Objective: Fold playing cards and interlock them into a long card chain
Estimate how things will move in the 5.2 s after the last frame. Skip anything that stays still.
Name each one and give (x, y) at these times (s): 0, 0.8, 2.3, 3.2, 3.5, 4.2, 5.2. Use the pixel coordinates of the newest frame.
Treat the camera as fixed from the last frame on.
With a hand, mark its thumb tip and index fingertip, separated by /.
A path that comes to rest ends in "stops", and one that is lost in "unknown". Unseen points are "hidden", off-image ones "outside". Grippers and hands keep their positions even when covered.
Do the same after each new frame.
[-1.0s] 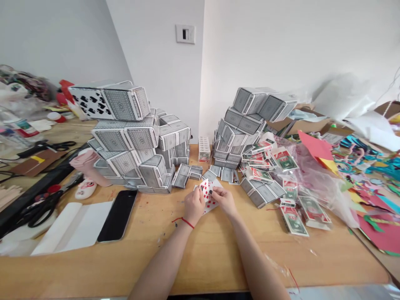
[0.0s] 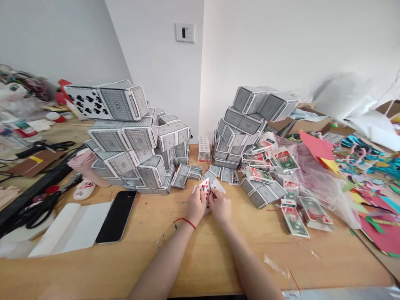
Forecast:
folded red-diamond playing card pair: (206, 189) (208, 192) (208, 203) (207, 199) (205, 198) (205, 191) (208, 192)

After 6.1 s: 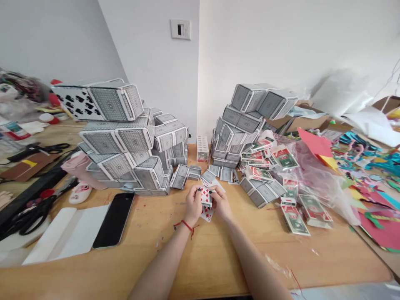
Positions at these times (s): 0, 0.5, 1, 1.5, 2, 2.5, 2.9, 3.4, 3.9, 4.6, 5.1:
folded red-diamond playing card pair: (206, 197) (203, 202) (204, 194) (204, 195) (207, 194) (207, 190) (208, 191) (206, 192) (208, 190) stops
left hand: (200, 192)/(204, 190) (199, 195)/(204, 197) (203, 191)/(203, 189) (204, 189)/(204, 191) (203, 190)/(201, 195) (205, 191)/(204, 189) (203, 192)/(204, 188) (199, 189)/(202, 183) (199, 189)/(202, 184) (209, 199)/(209, 199) (206, 199)/(207, 198)
right hand: (210, 194)/(209, 192) (206, 195)/(204, 198) (206, 194)/(207, 195) (205, 197)/(205, 199) (212, 190)/(213, 192) (211, 190)/(211, 189) (212, 191)/(211, 194) (211, 191)/(208, 193) (214, 188)/(213, 190) (214, 189)/(214, 181) (211, 191)/(211, 182)

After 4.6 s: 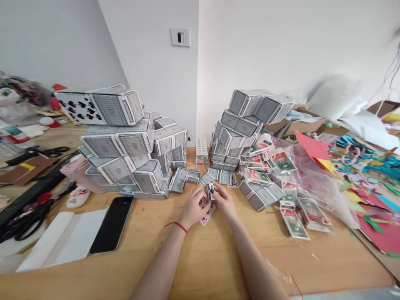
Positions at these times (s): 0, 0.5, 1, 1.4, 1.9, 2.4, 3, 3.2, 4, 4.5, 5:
left hand: (208, 203)/(208, 203) (205, 203)/(206, 202) (205, 205)/(206, 205) (207, 206)/(211, 206) (208, 196)/(210, 192) (208, 201)/(206, 185) (208, 203)/(207, 186) (208, 203)/(207, 186) (201, 202)/(204, 186) stops
right hand: (213, 193)/(213, 184) (210, 195)/(210, 185) (211, 195)/(209, 189) (210, 198)/(212, 189) (209, 202)/(218, 181) (212, 197)/(212, 184) (212, 201)/(211, 184) (212, 202)/(210, 184) (212, 194)/(207, 192) (212, 194)/(208, 196) (209, 199)/(206, 189)

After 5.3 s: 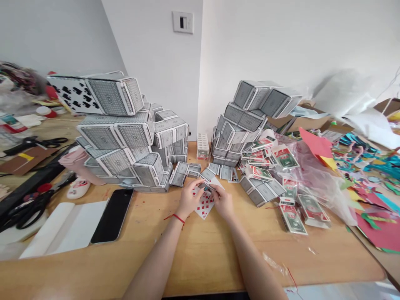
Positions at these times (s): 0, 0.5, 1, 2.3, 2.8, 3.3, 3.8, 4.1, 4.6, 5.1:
folded red-diamond playing card pair: (206, 188) (207, 192) (208, 193) (228, 171) stops
red diamond playing card: (204, 208) (204, 208) (204, 208) (204, 208) (202, 197) (204, 196) (202, 191) stops
red-suit playing card: hidden hidden hidden (202, 194) (206, 194) (211, 186) (222, 179) (212, 184) stops
left hand: (202, 189)/(205, 183) (202, 187)/(203, 188) (205, 189)/(204, 190) (204, 200)/(198, 191) (202, 203)/(196, 197) (199, 197)/(198, 195) (195, 191)/(197, 192) (196, 188)/(196, 187) (201, 191)/(199, 190) (197, 188)/(199, 185)
right hand: (212, 191)/(207, 187) (211, 187)/(212, 195) (212, 188)/(210, 195) (228, 175)/(229, 169) (210, 201)/(210, 194) (215, 187)/(216, 190) (224, 182)/(225, 184) (213, 187)/(213, 189) (212, 187)/(211, 186) (211, 187)/(210, 192)

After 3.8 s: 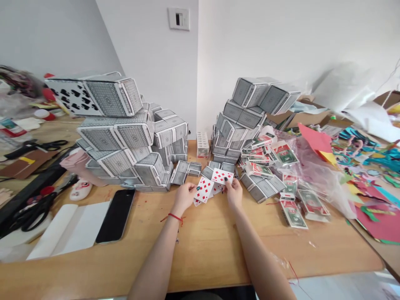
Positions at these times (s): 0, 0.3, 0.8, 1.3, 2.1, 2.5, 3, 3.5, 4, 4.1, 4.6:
red-suit playing card: (223, 177) (213, 182) (213, 182) (212, 182) (213, 182) (213, 182) (213, 183) (215, 183) (215, 184) stops
left hand: (196, 189)/(198, 190) (197, 187)/(197, 186) (202, 189)/(200, 189) (198, 187)/(200, 183) (198, 186)/(199, 184) (198, 186)/(200, 183) (199, 187)/(200, 184) (199, 186)/(200, 188) stops
right hand: (225, 179)/(226, 181) (214, 185)/(214, 187) (213, 185)/(212, 184) (212, 185)/(211, 190) (211, 186)/(211, 190) (211, 186)/(210, 190) (211, 187)/(210, 190) (213, 186)/(210, 187) (212, 188)/(209, 188) (212, 188)/(209, 188) (211, 189)/(211, 193)

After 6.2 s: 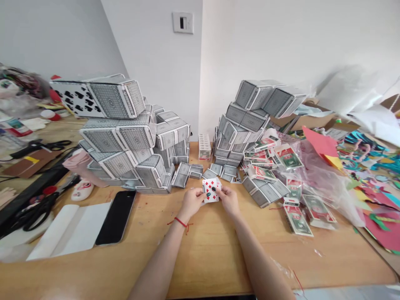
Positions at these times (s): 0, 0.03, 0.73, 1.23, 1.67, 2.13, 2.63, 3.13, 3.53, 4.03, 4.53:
left hand: (210, 195)/(208, 198) (210, 196)/(208, 198) (210, 195)/(210, 200) (210, 194)/(210, 196) (209, 193)/(207, 195) (204, 191)/(205, 189) (205, 190)/(203, 192) (207, 190)/(207, 189) (203, 187)/(202, 192) (201, 188)/(201, 194) (201, 188)/(200, 196)

